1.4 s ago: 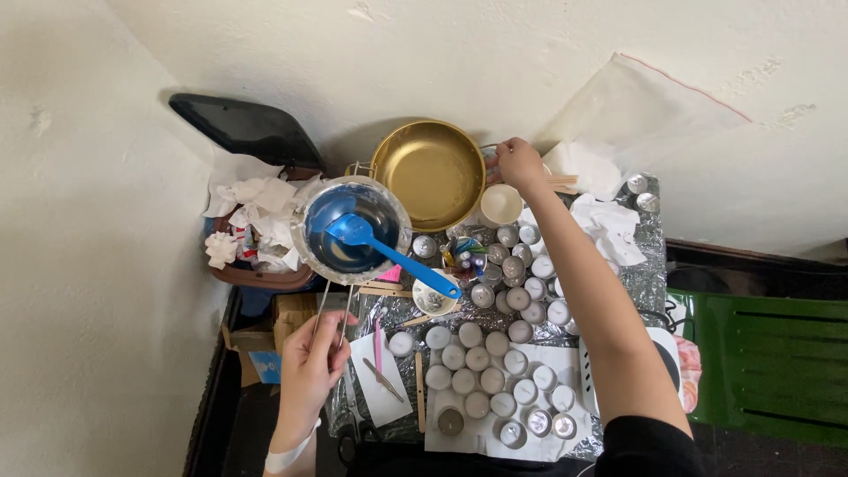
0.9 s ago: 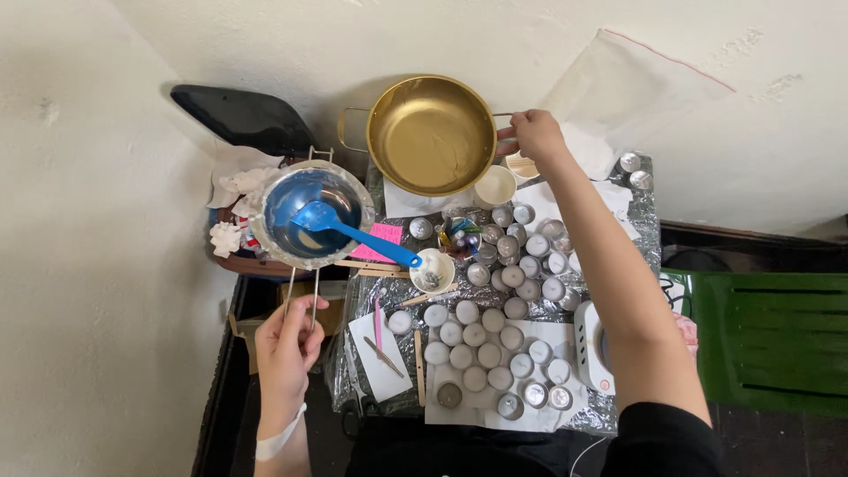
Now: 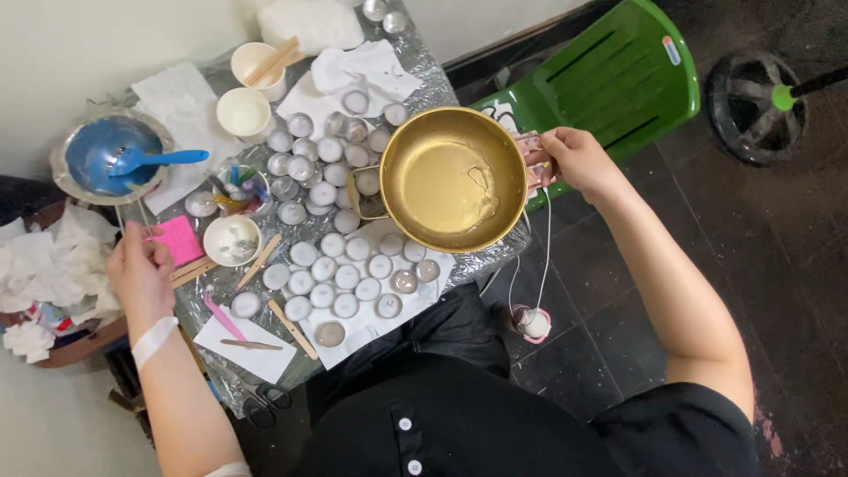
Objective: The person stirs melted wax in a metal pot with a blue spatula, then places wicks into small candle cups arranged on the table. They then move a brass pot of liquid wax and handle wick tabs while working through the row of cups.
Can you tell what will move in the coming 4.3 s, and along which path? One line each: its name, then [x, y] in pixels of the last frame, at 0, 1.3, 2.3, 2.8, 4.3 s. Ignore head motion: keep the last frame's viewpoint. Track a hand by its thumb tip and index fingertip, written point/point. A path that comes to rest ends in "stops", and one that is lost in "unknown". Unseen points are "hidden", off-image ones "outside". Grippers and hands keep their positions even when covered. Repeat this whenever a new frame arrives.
brass two-handled pot: [453, 179] [472, 184] stops
steel melting pot with blue spatula: [113, 156] [136, 151] [127, 165] [122, 172] [122, 172]
left hand: [130, 223]/[156, 234] [160, 226]/[163, 230] [151, 267]/[120, 259] [165, 404]/[129, 408] [182, 371]/[151, 369]
right hand: [545, 135]/[535, 150] [503, 233]/[519, 218] [502, 230]/[505, 228] [504, 232]/[519, 220] [515, 247]/[517, 236]

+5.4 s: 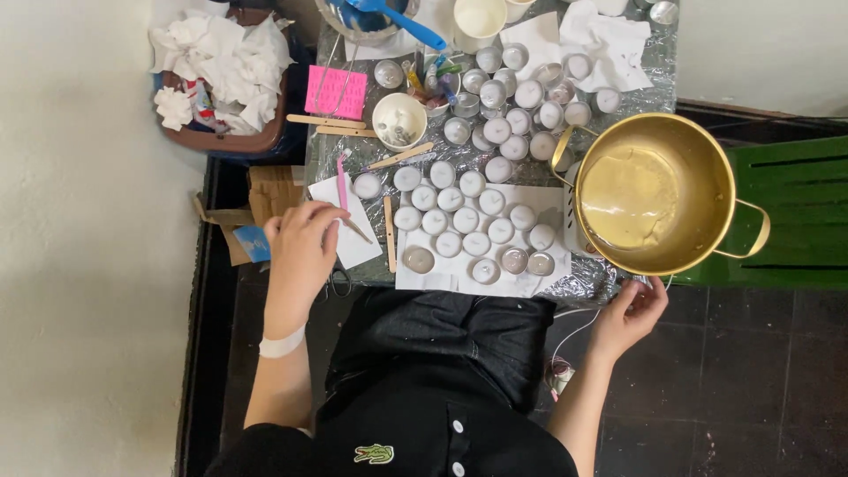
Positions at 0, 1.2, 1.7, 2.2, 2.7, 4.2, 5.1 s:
wooden craft stick: [400, 156] [400, 156] [400, 156] [402, 148] hidden [646, 210] [350, 179]
left hand: [336, 225]/[345, 216] [376, 230]/[365, 238] [372, 151]/[369, 154] [377, 157]/[372, 161] [482, 239]/[486, 230] [598, 154]/[609, 119] [323, 141]/[321, 142]
right hand: [634, 283]/[648, 277] [591, 307]/[602, 295] [546, 303]/[545, 294] [542, 303]/[540, 294] [555, 300]/[590, 272] [697, 229]/[705, 217] [499, 244]/[494, 228]

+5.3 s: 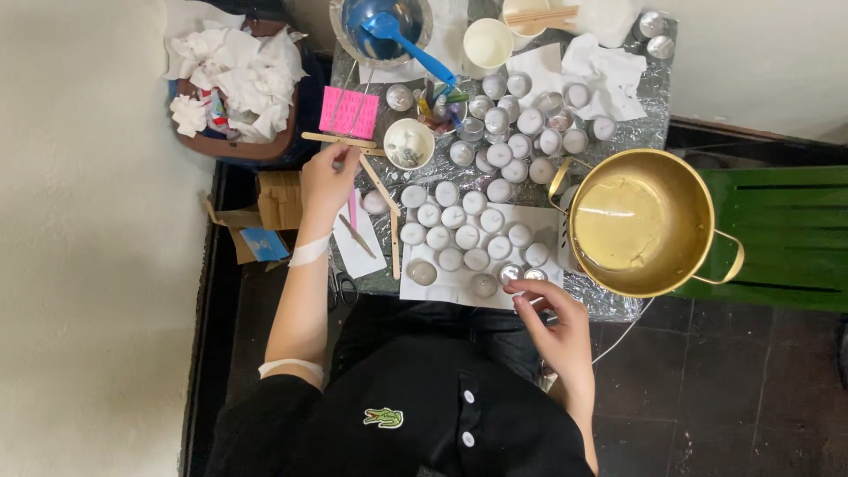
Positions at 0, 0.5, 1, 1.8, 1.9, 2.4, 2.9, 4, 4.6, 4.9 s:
brass two-handled pot: [641, 221] [641, 221] [641, 221] [637, 214] [632, 214] [643, 213] [646, 201] stops
left hand: [356, 149]/[354, 152] [386, 184]/[379, 185] [437, 197]/[430, 198] [562, 171]/[560, 187] [558, 167]/[553, 188] [575, 169]/[569, 173] [564, 155]/[558, 159] [569, 157]/[562, 169] [570, 157]/[557, 179] [565, 154]/[555, 178]
right hand: [517, 299]/[514, 282] [545, 294]/[541, 282] [587, 298]/[585, 267] [755, 264]/[749, 252] [737, 252]/[716, 247] [745, 247]/[721, 244] [761, 238]/[737, 233] [744, 246]/[720, 238] [746, 246]/[722, 237] [752, 245]/[721, 228]

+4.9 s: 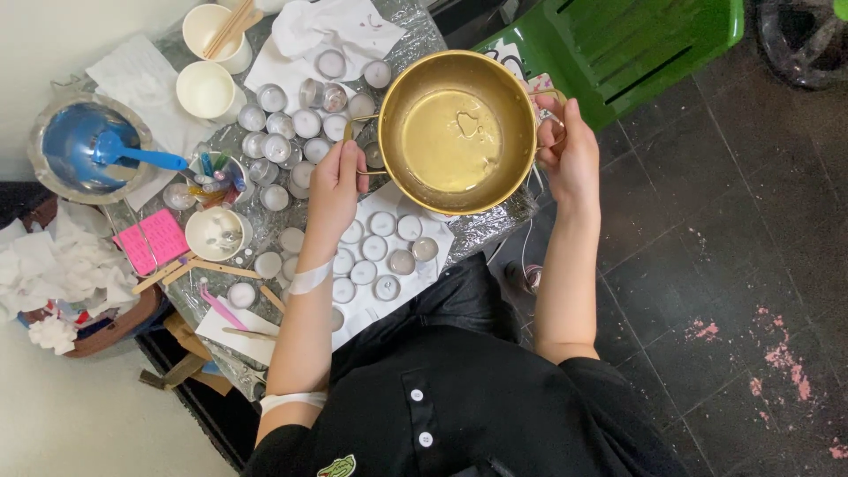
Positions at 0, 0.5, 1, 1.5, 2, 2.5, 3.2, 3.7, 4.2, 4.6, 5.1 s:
right hand: [573, 101]/[539, 102] [488, 217]/[514, 193] [499, 204]/[513, 193] [498, 205]/[513, 196] [572, 172]/[562, 164] [570, 88]/[557, 121] [575, 88]/[561, 124] [574, 72]/[562, 111] [574, 84]/[560, 119] [577, 96]/[560, 129] [577, 82]/[562, 117]

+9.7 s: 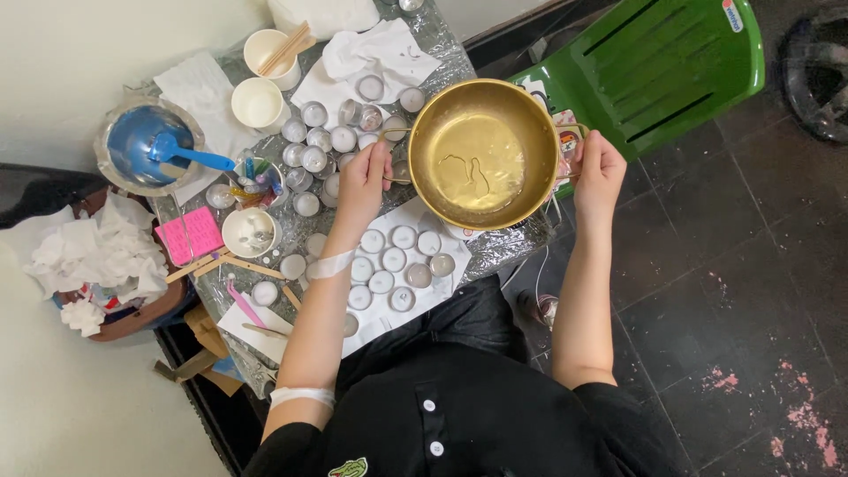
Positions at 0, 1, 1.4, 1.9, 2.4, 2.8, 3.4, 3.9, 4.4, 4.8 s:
brass two-handled pot: [484, 154] [484, 154] [483, 154] [483, 154] [481, 153] [480, 156] [487, 158] [487, 175] [482, 163] [494, 173]
left hand: [382, 147]/[389, 168] [386, 146]/[392, 170] [386, 145]/[393, 170] [385, 145]/[391, 171] [382, 145]/[389, 171] [384, 150]/[390, 175] [381, 155]/[389, 179] [377, 156]/[385, 184] [374, 157]/[380, 185] [381, 167]/[387, 192]
right hand: [596, 132]/[580, 160] [596, 131]/[581, 159] [595, 132]/[580, 159] [595, 132]/[578, 158] [593, 130]/[577, 157] [593, 134]/[575, 159] [610, 132]/[590, 162] [604, 144]/[589, 171] [603, 148]/[584, 174] [622, 142]/[603, 173]

